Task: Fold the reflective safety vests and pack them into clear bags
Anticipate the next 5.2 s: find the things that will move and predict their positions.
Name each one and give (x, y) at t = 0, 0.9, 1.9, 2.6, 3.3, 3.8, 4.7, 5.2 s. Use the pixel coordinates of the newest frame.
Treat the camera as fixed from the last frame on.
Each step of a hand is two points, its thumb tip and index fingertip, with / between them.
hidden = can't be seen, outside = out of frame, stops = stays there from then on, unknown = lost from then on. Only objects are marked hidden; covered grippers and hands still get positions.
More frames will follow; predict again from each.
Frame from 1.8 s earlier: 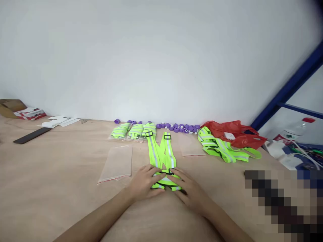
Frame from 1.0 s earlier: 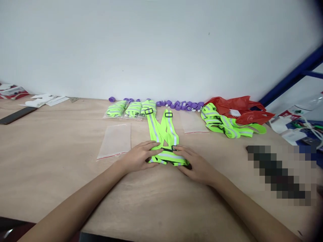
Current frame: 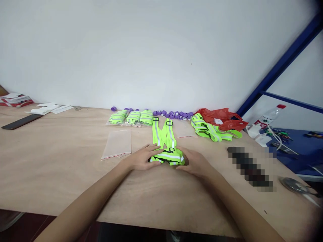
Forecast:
left hand: (161, 164)/(166, 149) (161, 164)/(165, 152) (158, 160)/(160, 156) (160, 149)/(161, 150) (158, 145)/(159, 149) (159, 148)/(162, 148) (160, 166)/(161, 150) (160, 164)/(161, 149)
right hand: (177, 167)/(174, 148) (174, 166)/(171, 158) (177, 161)/(169, 156) (176, 151)/(172, 149) (174, 151)/(171, 150) (166, 166)/(162, 155) (172, 175)/(172, 146) (175, 161)/(174, 150)

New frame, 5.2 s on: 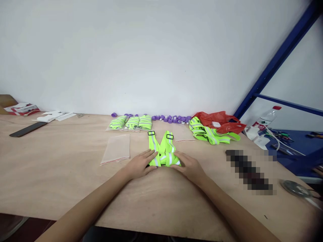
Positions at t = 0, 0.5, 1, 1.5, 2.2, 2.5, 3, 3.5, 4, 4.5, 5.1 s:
neon yellow reflective vest: (163, 153) (162, 153) (162, 155) (163, 155) (165, 161) (164, 160) (165, 158) (166, 161) (165, 162) (164, 161) (164, 156)
left hand: (157, 167)/(159, 153) (158, 168)/(160, 152) (157, 168)/(158, 158) (158, 158)/(159, 159) (159, 159)/(157, 157) (159, 172)/(159, 156) (160, 164)/(157, 160) (157, 152)/(153, 153) (158, 161)/(149, 162) (157, 159)/(156, 154) (157, 155)/(159, 149)
right hand: (172, 164)/(171, 153) (170, 166)/(163, 152) (170, 167)/(167, 154) (171, 158)/(172, 159) (172, 155)/(174, 151) (174, 160)/(172, 158) (174, 162)/(171, 155) (173, 153)/(176, 157) (173, 154)/(178, 156) (174, 154)/(176, 155) (176, 153)/(174, 148)

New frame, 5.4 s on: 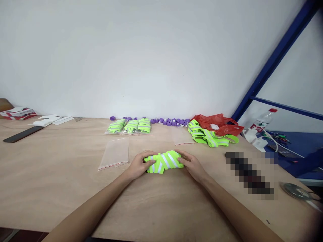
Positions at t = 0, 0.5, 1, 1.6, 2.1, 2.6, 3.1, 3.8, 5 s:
neon yellow reflective vest: (164, 161) (165, 161) (166, 163) (169, 164) (170, 163) (172, 165) (171, 163) (168, 175) (173, 179)
clear zip bag: (115, 154) (115, 154) (115, 154) (115, 154) (115, 154) (115, 154) (115, 154) (158, 153) (160, 172)
left hand: (157, 160)/(160, 155) (157, 158)/(160, 154) (160, 157)/(156, 149) (170, 160)/(166, 155) (170, 160)/(167, 157) (168, 163)/(167, 156) (124, 163)/(129, 150) (157, 162)/(158, 164) (159, 194)/(169, 154)
right hand: (177, 158)/(173, 150) (171, 158)/(172, 152) (168, 164)/(170, 154) (169, 164)/(173, 156) (171, 162)/(175, 156) (171, 165)/(171, 157) (173, 163)/(173, 156) (172, 176)/(166, 157) (174, 194)/(167, 179)

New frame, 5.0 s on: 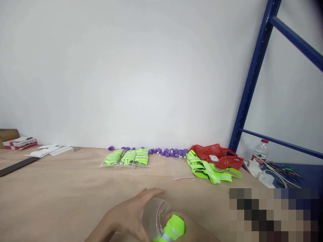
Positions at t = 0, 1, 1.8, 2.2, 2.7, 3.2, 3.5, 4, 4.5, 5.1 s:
neon yellow reflective vest: (172, 230) (168, 222) (161, 237) (162, 221) (157, 222) (160, 223) (162, 228) (159, 227) (159, 224) (160, 223)
clear zip bag: (153, 217) (140, 209) (150, 219) (151, 216) (150, 228) (156, 227) (157, 235) (156, 230) (157, 226) (156, 224)
left hand: outside/(165, 192) (146, 240)/(154, 190) outside/(173, 218) outside/(165, 198) (165, 230)/(171, 214) (164, 219)/(170, 211) (167, 216)/(170, 211) (164, 205)/(166, 202) (167, 208)/(165, 198) (167, 210)/(165, 197)
right hand: outside/(165, 230) (174, 231)/(164, 215) (165, 231)/(158, 221) (163, 230)/(164, 208) (167, 221)/(165, 204) (169, 210)/(170, 197) (172, 201)/(167, 200) (174, 200)/(173, 197) (171, 207)/(171, 207) (175, 199)/(177, 200)

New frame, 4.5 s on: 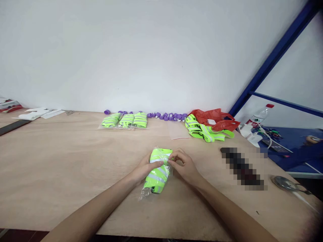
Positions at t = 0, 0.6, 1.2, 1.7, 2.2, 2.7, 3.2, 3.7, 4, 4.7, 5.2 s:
neon yellow reflective vest: (158, 171) (159, 170) (160, 174) (157, 182) (156, 187) (153, 183) (152, 184) (154, 171) (152, 164) (158, 173) (161, 185)
clear zip bag: (157, 173) (157, 172) (159, 173) (156, 181) (156, 185) (154, 181) (153, 181) (154, 171) (151, 164) (158, 173) (162, 183)
left hand: (166, 161)/(164, 153) (166, 162)/(163, 153) (164, 161)/(164, 153) (166, 158)/(165, 160) (164, 162)/(165, 163) (162, 158)/(163, 154) (161, 161)/(163, 154) (154, 149)/(154, 143) (147, 143)/(146, 138) (153, 148)/(153, 150) (163, 156)/(161, 158)
right hand: (169, 160)/(169, 160) (174, 154)/(175, 155) (175, 155)/(177, 157) (173, 160)/(172, 161) (176, 160)/(174, 159) (174, 163)/(172, 167) (177, 170)/(177, 171) (171, 159)/(172, 161) (164, 168)/(168, 171) (170, 162)/(166, 160) (169, 157)/(165, 161)

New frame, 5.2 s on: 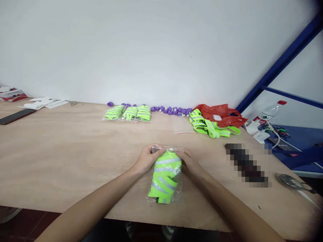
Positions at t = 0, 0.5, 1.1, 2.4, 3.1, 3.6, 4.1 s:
right hand: (174, 151)/(169, 154) (172, 153)/(170, 157) (173, 150)/(171, 157) (175, 149)/(173, 153) (179, 146)/(177, 151) stops

